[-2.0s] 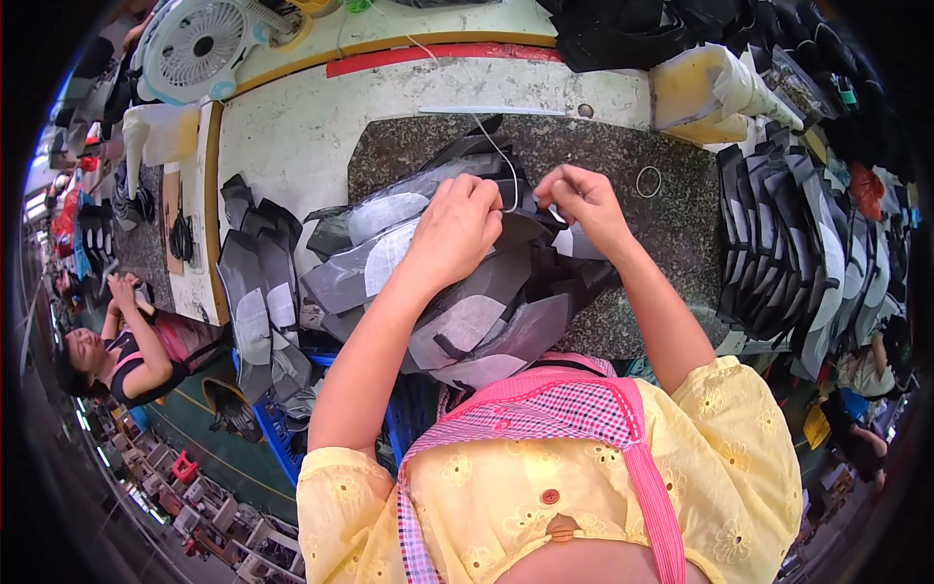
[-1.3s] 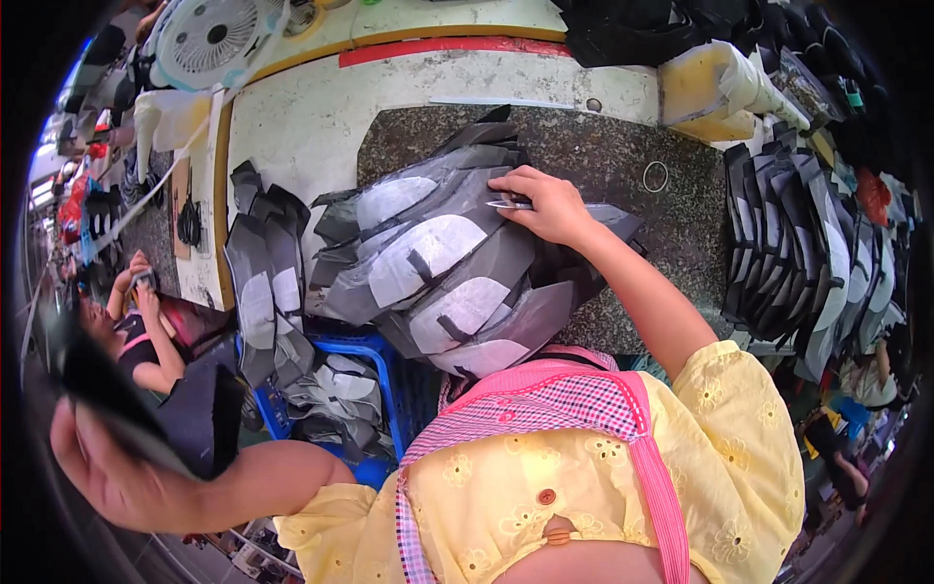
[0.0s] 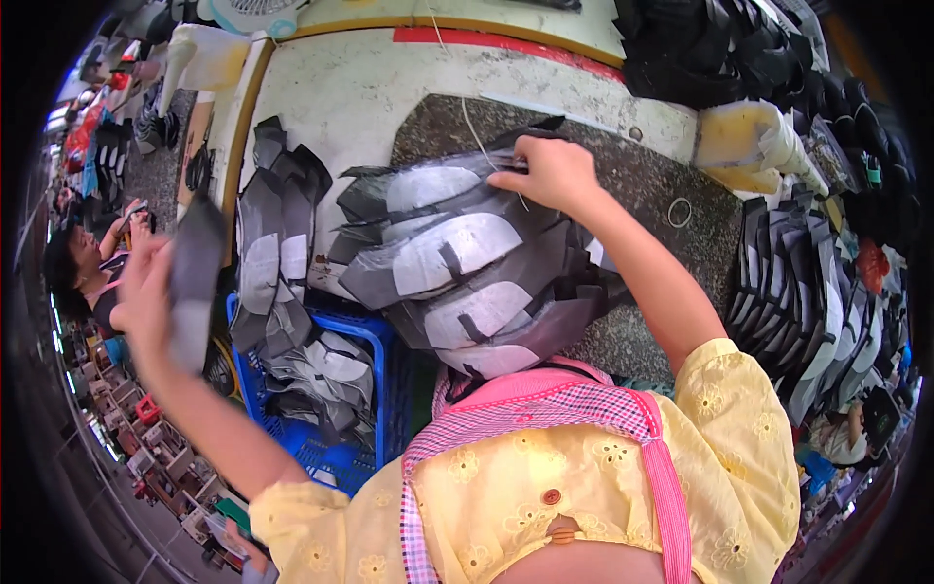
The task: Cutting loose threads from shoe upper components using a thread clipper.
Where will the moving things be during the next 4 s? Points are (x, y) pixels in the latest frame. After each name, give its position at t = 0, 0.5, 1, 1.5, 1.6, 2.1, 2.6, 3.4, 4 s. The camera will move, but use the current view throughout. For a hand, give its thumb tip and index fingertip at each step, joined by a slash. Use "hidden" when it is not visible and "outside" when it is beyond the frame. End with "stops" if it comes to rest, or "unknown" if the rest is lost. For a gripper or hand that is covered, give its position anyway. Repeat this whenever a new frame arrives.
metal thread clipper: (514, 162) (568, 159) (517, 139) (529, 186) (552, 209) (538, 196) (525, 187) (522, 183) (569, 200)
thin white tape strand: (474, 134) (474, 134) (504, 163) (538, 235) (550, 261) (461, 223) (472, 210) (570, 129) (538, 124)
gray shoe upper piece: (194, 285) (259, 299) (263, 279) stops
left hand: (174, 246)/(179, 243) (282, 213)/(279, 211) (440, 157)/(435, 149) (594, 221)/(590, 222) (584, 304)/(580, 308) (384, 255)/(384, 264) (383, 244)/(373, 242) (489, 244)/(487, 217) (536, 150)/(521, 140)
right hand: (500, 180)/(529, 163) (542, 170)/(551, 169) (511, 152)/(524, 140) (521, 178)/(494, 147) (555, 222)/(538, 201) (512, 209)/(517, 208) (509, 199)/(517, 194) (529, 184)/(529, 174) (565, 218)/(580, 184)

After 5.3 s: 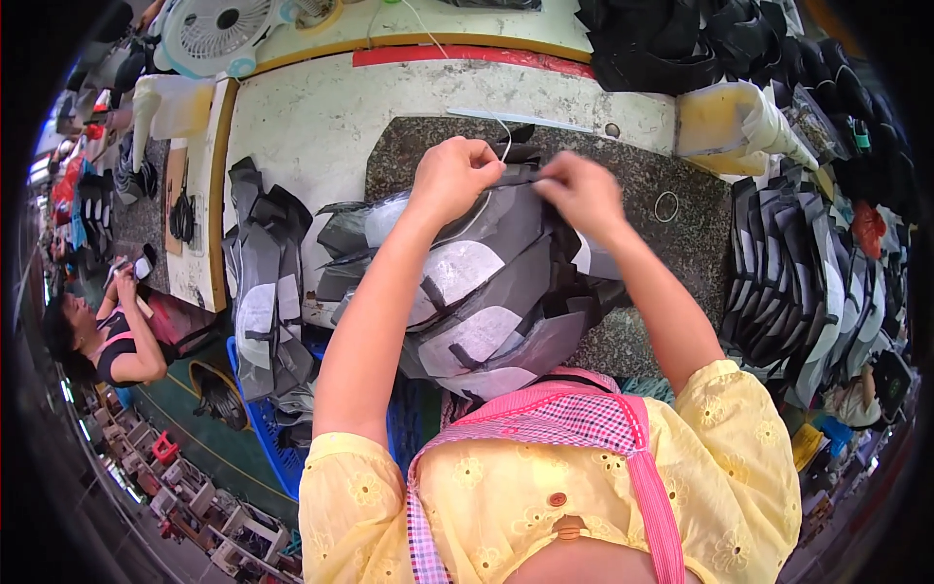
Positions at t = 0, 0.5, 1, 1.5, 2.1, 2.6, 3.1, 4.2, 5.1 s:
metal thread clipper: (546, 178) (633, 259) (622, 265) (509, 266) (547, 267) (540, 307) (496, 315) (509, 239) (544, 233)
thin white tape strand: (505, 139) (595, 280) (631, 201) (530, 185) (534, 208) (505, 326) (487, 302) (513, 199) (515, 201)
gray shoe upper piece: (460, 273) (460, 273) (460, 273) (250, 365) (254, 324) (246, 333) stops
left hand: (495, 170)/(484, 170) (546, 284)/(540, 281) (533, 212)/(526, 206) (159, 429)/(159, 419) (232, 289)/(220, 289) (435, 373)/(445, 382) (415, 323)/(418, 330) (495, 314)/(488, 290) (494, 282)/(484, 272)
right hand: (539, 187)/(550, 175) (621, 274)/(625, 270) (613, 268)/(615, 270) (506, 249)/(509, 247) (520, 261)/(526, 259) (524, 319)/(523, 311) (482, 318)/(482, 312) (506, 250)/(519, 235) (540, 239)/(546, 225)

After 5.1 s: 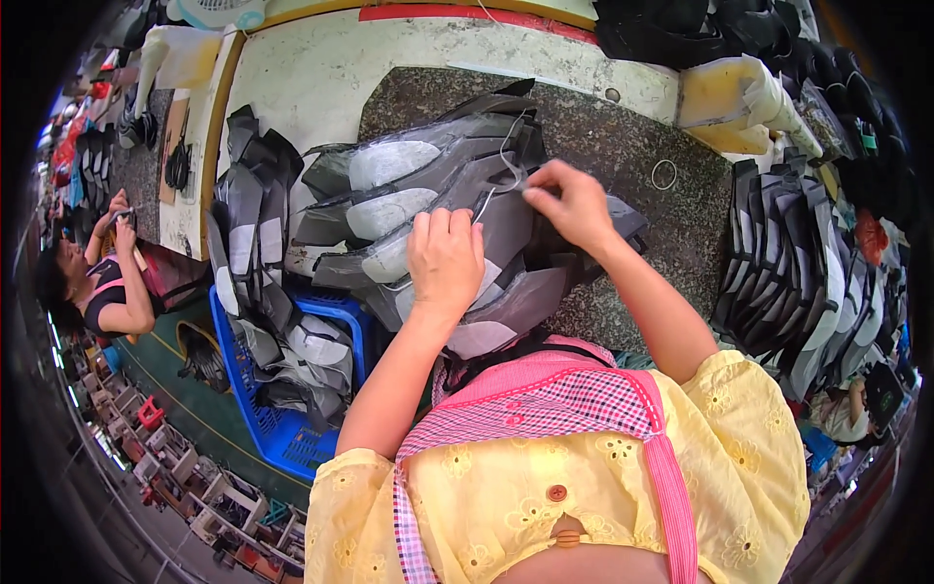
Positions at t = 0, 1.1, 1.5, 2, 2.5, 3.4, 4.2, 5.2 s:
metal thread clipper: (534, 187) (499, 174) (695, 167) (477, 216) (460, 247) (460, 227) (488, 178) (518, 165)
thin white tape strand: (506, 153) hidden hidden (425, 242) (442, 177) (429, 166) (464, 121) (460, 114)
gray shoe upper piece: (397, 255) (221, 262) (215, 275) stops
left hand: (478, 230)/(468, 219) (198, 247)/(191, 245) (416, 285)/(380, 237) (360, 274)/(369, 286) (367, 247)/(365, 256) (371, 240)/(357, 254) (459, 243)/(449, 212) (414, 242)/(386, 238)
right hand: (530, 192)/(536, 179) (503, 175)/(502, 165) (671, 158)/(671, 160) (460, 235)/(464, 224) (468, 251)/(454, 245) (462, 235)/(456, 222) (490, 189)/(495, 175) (512, 177)/(517, 159)

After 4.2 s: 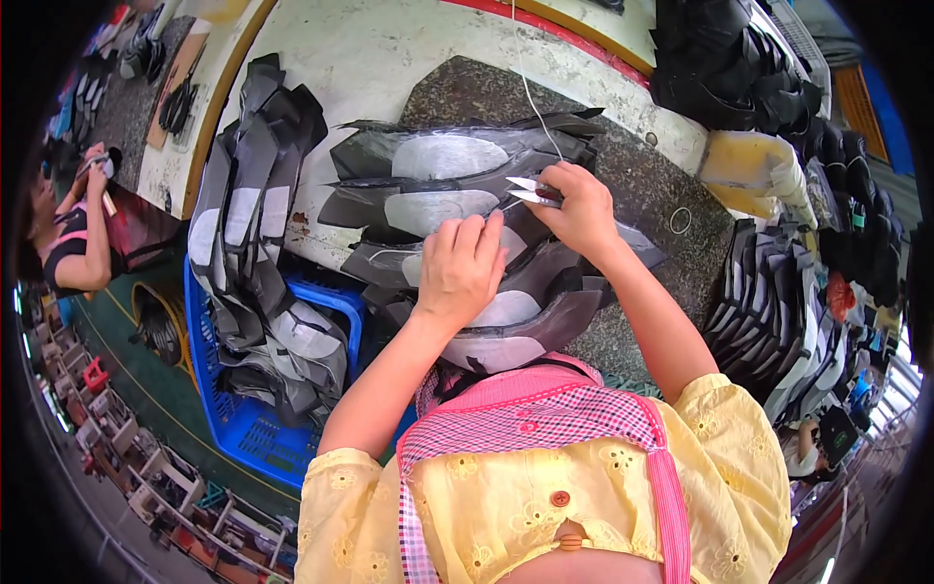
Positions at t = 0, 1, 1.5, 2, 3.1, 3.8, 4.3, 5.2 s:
metal thread clipper: (537, 193) (566, 186) (609, 151) (526, 185) (518, 305) (259, 288) (301, 290) (644, 299)
thin white tape strand: (549, 134) (568, 130) (568, 130) hidden (580, 187) (333, 227) (228, 260) (551, 260)
gray shoe upper piece: (474, 255) (474, 255) (464, 259) (286, 252) (242, 226) hidden hidden hidden
stack of gray shoe uppers: (248, 204) (248, 204) (248, 204) (248, 204) (279, 193) (208, 240) (294, 349) (249, 372)
left hand: (500, 252)/(500, 219) (455, 242)/(422, 231) (438, 261)/(406, 260) (108, 385)/(118, 376) (208, 170)/(217, 173) (163, 210)/(164, 202) (282, 384)/(282, 382) (561, 337)/(555, 338)
right hand: (537, 204)/(546, 192) (560, 197)/(565, 180) (601, 158)/(604, 149) (523, 200)/(517, 172) (483, 332)/(488, 330) (227, 280)/(231, 283) (301, 315)/(308, 319) (616, 292)/(621, 266)

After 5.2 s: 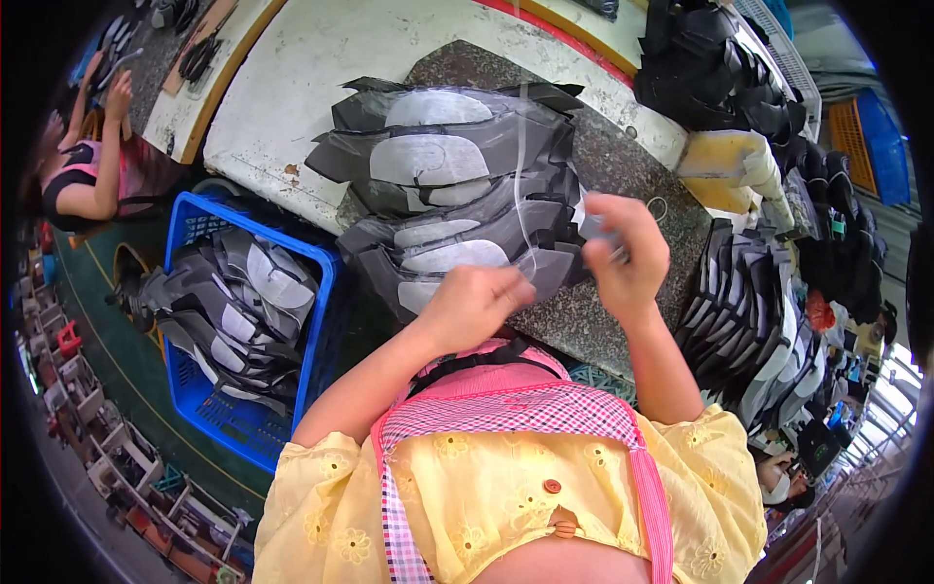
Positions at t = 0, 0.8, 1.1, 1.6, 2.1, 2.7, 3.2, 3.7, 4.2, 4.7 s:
metal thread clipper: (610, 241) (497, 145) (496, 142) (494, 143) (514, 146) (516, 126) (555, 148) (591, 116) (502, 139) (549, 96)
thin white tape strand: (520, 197) (490, 87) (492, 85) (493, 84) (541, 77) (561, 74) (561, 61) stops
gray shoe upper piece: (428, 158) (428, 158) (428, 158) (428, 158) (428, 158) (428, 158) (428, 158) (450, 165) (156, 126) (284, 127)
left hand: (526, 282)/(521, 290) (368, 144)/(363, 152) (378, 138)/(367, 147) (372, 128)/(373, 118) (456, 169)/(462, 140) (466, 166)/(476, 139) (470, 157)/(463, 128) (468, 157)/(460, 136) (144, 158)/(146, 125) (422, 89)/(423, 75)
right hand: (583, 237)/(586, 204) (469, 150)/(484, 145) (471, 148)/(485, 147) (471, 143)/(484, 145) (511, 142)/(519, 134) (514, 135)/(527, 127) (540, 159)/(560, 145) (577, 114)/(582, 113) (497, 157)/(494, 124) (552, 94)/(540, 67)

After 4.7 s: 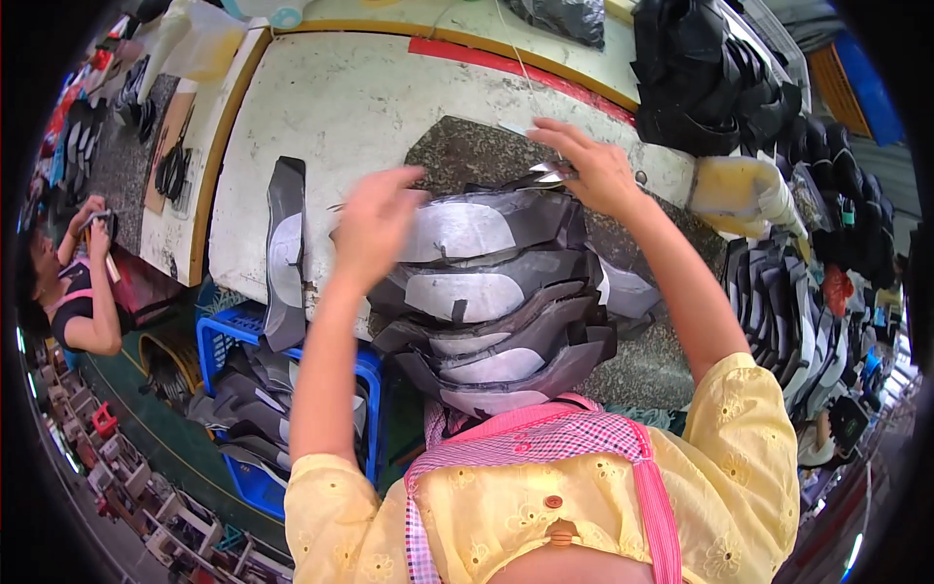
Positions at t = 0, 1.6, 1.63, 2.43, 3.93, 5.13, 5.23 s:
metal thread clipper: (553, 172) (523, 306) (521, 306) (631, 230) (501, 350) (536, 327) (535, 331)
thin white tape strand: (524, 76) (559, 244) (558, 244) hidden (538, 250) (572, 249) (579, 249)
gray shoe upper piece: (460, 231) (437, 227) (439, 228) (454, 346) (103, 346) hidden hidden
left hand: (418, 198)/(414, 177) (495, 240)/(512, 223) (497, 235)/(512, 219) (397, 260)/(422, 205) unknown
right hand: (555, 167)/(537, 141) (517, 295)/(523, 283) (516, 294)/(523, 283) (650, 205)/(626, 224) (498, 340)/(500, 329) (539, 323)/(535, 316) (541, 327)/(535, 319)

